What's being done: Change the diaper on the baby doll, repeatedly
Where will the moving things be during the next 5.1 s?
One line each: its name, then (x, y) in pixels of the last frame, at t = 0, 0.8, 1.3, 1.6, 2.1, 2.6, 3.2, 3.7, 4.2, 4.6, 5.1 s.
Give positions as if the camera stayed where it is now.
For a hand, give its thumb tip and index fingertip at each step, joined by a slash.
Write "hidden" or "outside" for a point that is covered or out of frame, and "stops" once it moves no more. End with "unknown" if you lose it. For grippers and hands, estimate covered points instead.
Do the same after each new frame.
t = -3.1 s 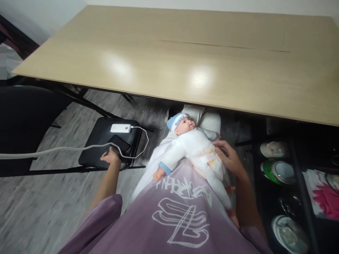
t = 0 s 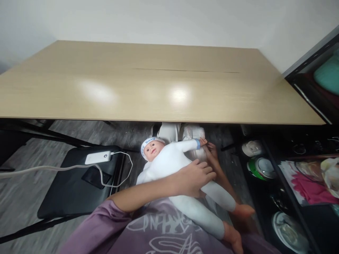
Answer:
baby doll in white outfit: (179, 171) (179, 185) (193, 158) (187, 134) (179, 104) (174, 83) (172, 67) (172, 65) (171, 64) (172, 59) (172, 59)
white diaper with orange print: hidden (193, 134) hidden hidden hidden hidden hidden hidden hidden hidden (192, 147)
left hand: (205, 195)/(211, 180) (154, 187)/(146, 173) (160, 151)/(157, 135) (159, 121)/(159, 110) (152, 98)/(146, 95) (154, 79)/(147, 76) (150, 67)/(144, 57) (147, 70)/(143, 60) (147, 67)/(144, 60) (146, 62)/(141, 55) (190, 151)/(187, 152)

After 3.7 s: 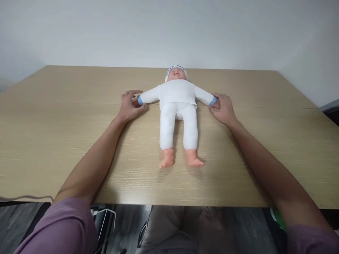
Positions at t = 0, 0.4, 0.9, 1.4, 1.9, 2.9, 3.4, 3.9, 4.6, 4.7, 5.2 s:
baby doll in white outfit: (178, 99) (177, 97) (179, 98) (179, 98) (179, 98) (179, 98) (179, 98) (179, 98) (178, 92) stops
white diaper with orange print: hidden hidden hidden (209, 226) (217, 246) (188, 230) (181, 209) (182, 205) (183, 196) (182, 192) (175, 134)
left hand: (146, 105)/(142, 94) (146, 102)/(143, 93) (144, 103)/(139, 92) (210, 251)/(204, 240) (227, 244)/(214, 222) (179, 237)/(174, 223) (156, 224)/(160, 213) (165, 145)/(190, 137) (189, 124)/(201, 110) (193, 115)/(200, 98) (192, 78)/(191, 62)
right hand: (210, 107)/(212, 96) (210, 105)/(212, 96) (216, 113)/(215, 99) (231, 228)/(227, 222) (224, 237)/(221, 224) (200, 226)/(211, 228) (173, 195)/(167, 172) (173, 195)/(165, 174) (170, 184)/(163, 162) (169, 174)/(162, 154) (165, 114)/(168, 108)

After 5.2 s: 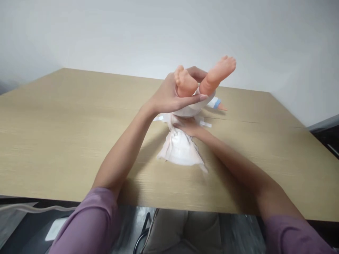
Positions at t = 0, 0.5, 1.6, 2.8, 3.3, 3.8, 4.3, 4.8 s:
baby doll in white outfit: (190, 104) (189, 107) (185, 112) (187, 109) (185, 106) (188, 126) stops
white diaper with orange print: (180, 141) (180, 136) (181, 141) (186, 120) (183, 114) (184, 133) (187, 135) (186, 137)
left hand: (210, 99)/(207, 85) (207, 108)/(207, 93) (157, 149)/(172, 140) (176, 110)/(176, 111) (178, 98)/(177, 103) (180, 112)/(174, 120) (193, 117)/(191, 115) (204, 135)/(200, 124)
right hand: (174, 123)/(175, 117) (182, 122)/(181, 119) (208, 145)/(195, 145) (202, 113)/(198, 116) (193, 98)/(191, 104) (197, 118)/(196, 121) (210, 137)/(212, 136) (211, 136)/(216, 141)

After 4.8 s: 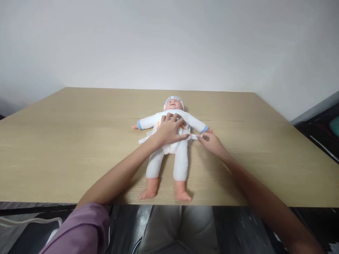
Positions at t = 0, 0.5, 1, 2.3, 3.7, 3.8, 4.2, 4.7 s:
left hand: (188, 136)/(185, 126) (187, 136)/(186, 118) (168, 125)/(162, 114) (162, 116)/(162, 127) (170, 152)/(158, 154) (170, 152)/(157, 154) (167, 151)/(161, 152) (167, 152)/(163, 152)
right hand: (196, 136)/(202, 141) (180, 125)/(182, 127) (185, 139)/(179, 126) (161, 126)/(158, 117) (174, 153)/(176, 153) (174, 154)/(175, 152) (174, 159)/(173, 152) (173, 155)/(175, 151)

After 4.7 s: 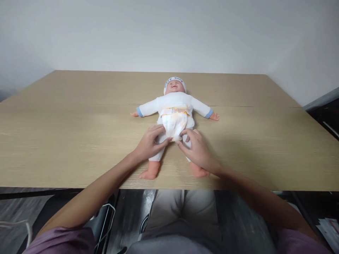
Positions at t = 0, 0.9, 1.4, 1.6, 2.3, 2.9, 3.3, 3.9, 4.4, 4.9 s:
baby doll in white outfit: (175, 111) (175, 111) (175, 111) (175, 111) (176, 113) (176, 116) (230, 253) outside outside outside
white diaper with orange print: (174, 123) (175, 126) (175, 126) (175, 125) (176, 125) (178, 129) outside outside outside outside
left hand: (171, 138)/(167, 138) (172, 137)/(168, 135) (173, 136)/(169, 137) (173, 133)/(172, 134) (157, 116)/(153, 107) (157, 113)/(151, 108) (172, 250)/(163, 224) outside outside outside
right hand: (178, 142)/(180, 138) (180, 139)/(184, 141) (180, 135)/(185, 140) (180, 134)/(183, 137) (198, 116)/(201, 104) (198, 111)/(200, 109) (233, 185)/(225, 169) (220, 242)/(212, 223) outside/(219, 253) (226, 234)/(219, 224)

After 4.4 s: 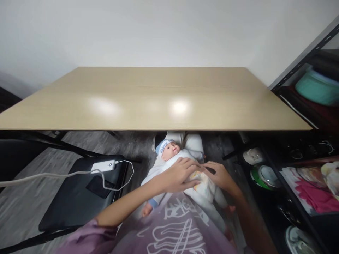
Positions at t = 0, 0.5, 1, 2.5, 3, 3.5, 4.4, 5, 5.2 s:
baby doll in white outfit: (186, 178) (186, 176) (185, 177) (180, 176) (179, 176) (182, 178) (192, 156) (184, 135) (183, 122)
white diaper with orange print: (202, 186) (203, 184) (211, 196) (196, 142) (194, 142) (195, 139) hidden hidden hidden
left hand: (199, 184)/(201, 173) (201, 181)/(199, 178) (198, 195)/(197, 195) (206, 204)/(212, 188) (207, 204)/(211, 189) unknown
right hand: (202, 169)/(200, 170) (205, 159)/(202, 158) (213, 179)/(212, 189) (200, 149)/(200, 150) (201, 155)/(203, 151) (191, 159)/(188, 147) (208, 136)/(207, 131) (206, 125)/(208, 120) (202, 115)/(204, 112)

